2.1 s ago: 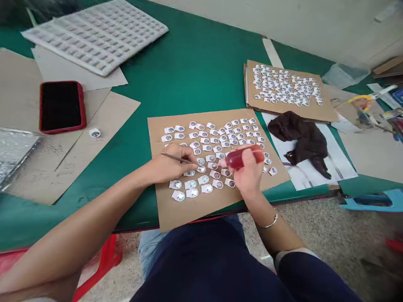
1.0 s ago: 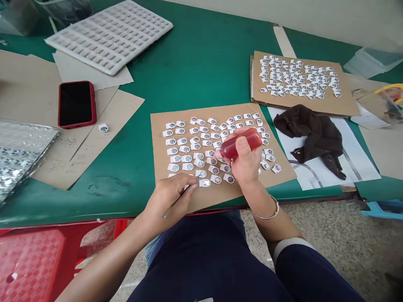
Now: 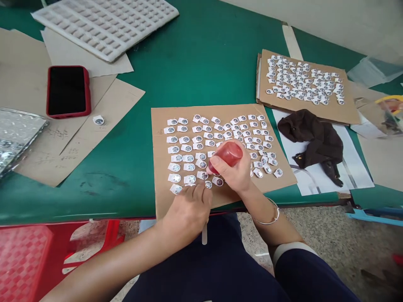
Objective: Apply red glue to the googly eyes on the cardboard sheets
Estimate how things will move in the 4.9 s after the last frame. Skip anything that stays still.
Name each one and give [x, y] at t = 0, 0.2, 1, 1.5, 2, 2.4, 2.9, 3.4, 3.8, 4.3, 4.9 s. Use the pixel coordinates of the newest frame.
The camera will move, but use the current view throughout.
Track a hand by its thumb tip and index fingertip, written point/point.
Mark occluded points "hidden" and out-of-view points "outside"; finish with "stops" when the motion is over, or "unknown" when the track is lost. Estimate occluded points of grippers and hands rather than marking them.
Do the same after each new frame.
red glue squeeze bottle: [225, 157] [222, 159] [218, 159] [219, 158] [219, 156] [218, 158] [221, 156] [223, 155] [223, 155] [245, 175] [237, 178]
metal tweezers: [205, 217] [207, 219] [207, 219] [207, 220] [206, 219] [207, 219] [206, 219] [205, 218] [203, 216] [191, 165] [185, 163]
left hand: [201, 197]/[206, 201] [202, 197]/[206, 201] [202, 197]/[205, 201] [203, 197]/[205, 202] [202, 196]/[206, 202] [202, 197]/[205, 202] [202, 196]/[206, 201] [201, 196]/[206, 198] [199, 197]/[204, 203] [201, 174]/[198, 177] [201, 175]/[197, 175]
right hand: [210, 160]/[219, 152] [206, 162]/[216, 153] [204, 161]/[212, 154] [203, 159]/[213, 151] [205, 157]/[216, 150] [203, 160]/[213, 153] [205, 157]/[216, 150] [206, 158]/[218, 150] [205, 159]/[218, 150] [233, 172]/[241, 163] [224, 177]/[234, 169]

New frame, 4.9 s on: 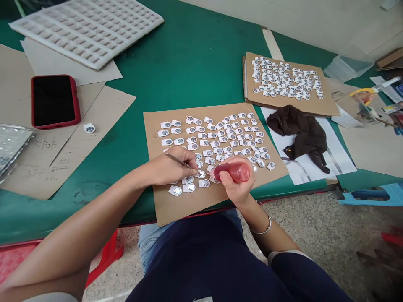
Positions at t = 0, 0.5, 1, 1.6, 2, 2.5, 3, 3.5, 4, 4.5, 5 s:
red glue squeeze bottle: [232, 173] [231, 175] [231, 176] [230, 176] [230, 175] [229, 176] [227, 176] [241, 169] [241, 147] [236, 158] [230, 161]
metal tweezers: [182, 164] [183, 163] [183, 163] [183, 162] [183, 161] [182, 160] [182, 160] [183, 160] [180, 215] [190, 214] [210, 225]
left hand: [198, 174]/[194, 174] [197, 174]/[195, 174] [197, 174]/[195, 174] [196, 173]/[193, 173] [197, 173]/[195, 172] [198, 173]/[195, 172] [198, 173]/[195, 172] [198, 172]/[195, 171] [198, 199]/[200, 196] [201, 198]/[205, 198] [205, 207]/[209, 210]
right hand: [220, 173]/[229, 165] [219, 175]/[228, 166] [218, 176]/[228, 167] [218, 176]/[227, 168] [219, 176]/[227, 167] [217, 178]/[225, 168] [215, 178]/[223, 168] [241, 168]/[241, 160] [234, 144]/[234, 140] [229, 154]/[229, 150] [221, 163]/[224, 155]

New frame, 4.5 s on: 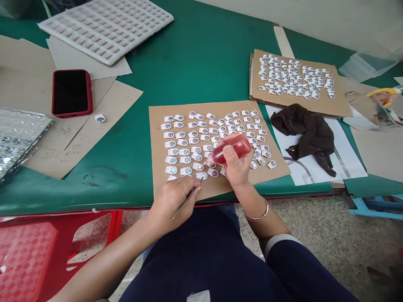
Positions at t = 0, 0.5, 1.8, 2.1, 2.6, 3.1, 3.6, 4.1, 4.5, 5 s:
red glue squeeze bottle: [230, 150] [224, 153] [214, 158] [215, 157] [215, 156] [217, 155] [219, 155] [224, 163] [235, 177] [231, 176]
metal tweezers: [184, 202] [202, 214] [209, 219] [209, 219] [208, 219] [208, 219] [208, 218] [191, 192] [184, 165] [182, 166]
left hand: [196, 189]/[200, 188] [199, 197]/[203, 201] [206, 192]/[207, 201] [204, 190]/[207, 200] [205, 193]/[206, 199] [204, 193]/[206, 200] [205, 193]/[205, 202] [197, 183]/[197, 190] [196, 174]/[194, 176] [195, 174]/[194, 177]
right hand: [224, 146]/[225, 142] [215, 154]/[220, 148] [199, 160]/[207, 154] [199, 160]/[208, 153] [200, 158]/[209, 151] [202, 156]/[211, 150] [203, 157]/[212, 149] [204, 169]/[214, 158] [222, 179]/[231, 168] [217, 177]/[227, 166]

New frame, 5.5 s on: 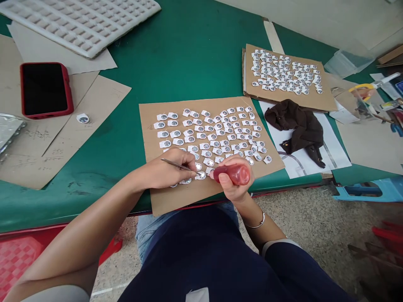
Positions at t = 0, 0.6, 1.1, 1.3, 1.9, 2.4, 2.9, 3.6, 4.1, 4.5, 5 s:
red glue squeeze bottle: [232, 174] [232, 174] [232, 175] [231, 174] [235, 172] [232, 171] [232, 171] [228, 173] [228, 173] [237, 173] [233, 141]
metal tweezers: [180, 166] [180, 166] [180, 165] [180, 165] [180, 164] [180, 164] [180, 165] [180, 164] [180, 163] [180, 164] [155, 219]
left hand: [194, 175]/[194, 177] [195, 175]/[193, 176] [195, 175]/[193, 176] [195, 175]/[193, 176] [196, 175]/[193, 175] [195, 175]/[193, 175] [195, 174]/[194, 175] [195, 174]/[195, 175] [194, 174]/[194, 175] [196, 174]/[195, 174] [176, 198]/[179, 196]
right hand: [218, 175]/[227, 166] [218, 176]/[226, 166] [218, 176]/[226, 167] [218, 175]/[227, 166] [225, 175]/[230, 164] [220, 171]/[226, 163] [220, 172]/[226, 164] [217, 174]/[221, 165] [216, 176]/[221, 165] [232, 173]/[233, 163] [228, 138]/[226, 132]

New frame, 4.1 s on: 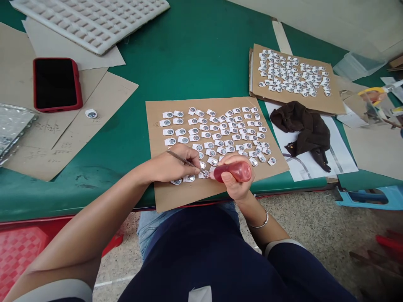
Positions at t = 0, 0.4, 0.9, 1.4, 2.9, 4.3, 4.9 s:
red glue squeeze bottle: [233, 172] [242, 172] [240, 140] [218, 156] [199, 161] [202, 161] [220, 181]
metal tweezers: [184, 161] [185, 161] [159, 215] [170, 215] [193, 227] [180, 214] [168, 188]
left hand: [199, 172]/[198, 173] [200, 172]/[199, 172] [180, 195]/[183, 193] [183, 197]/[188, 195] [190, 199]/[192, 205] [186, 196]/[186, 204] [178, 186]/[184, 189]
right hand: [221, 175]/[226, 164] [238, 172]/[239, 163] [235, 137]/[233, 131] [208, 154]/[212, 150] [182, 166]/[190, 159] [183, 169]/[193, 158] [205, 184]/[215, 170]

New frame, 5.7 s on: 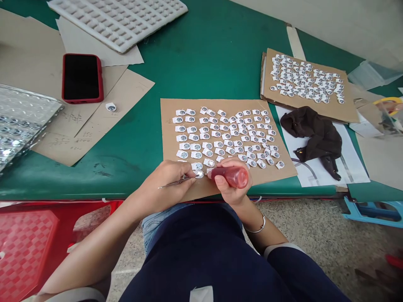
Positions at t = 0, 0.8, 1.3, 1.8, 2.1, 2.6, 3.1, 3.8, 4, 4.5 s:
red glue squeeze bottle: [229, 176] [230, 176] [230, 175] [229, 174] [229, 174] [228, 176] [225, 176] [269, 124] [240, 131] [233, 137]
metal tweezers: [178, 182] [178, 181] [178, 181] [176, 178] [175, 173] [175, 173] [174, 172] [158, 174] [175, 187] [183, 190]
left hand: [188, 180]/[193, 183] [188, 179]/[193, 183] [189, 179]/[193, 183] [190, 177]/[193, 181] [192, 175]/[192, 179] [192, 175]/[191, 179] [191, 175]/[191, 179] [187, 168]/[184, 168] [189, 176]/[191, 175] [191, 179]/[195, 181]
right hand: [215, 178]/[225, 167] [216, 177]/[225, 167] [216, 176]/[224, 167] [217, 175]/[224, 166] [215, 176]/[223, 166] [214, 179]/[221, 167] [211, 180]/[218, 168] [277, 114]/[259, 112] [233, 124]/[232, 122] [222, 132]/[224, 130]

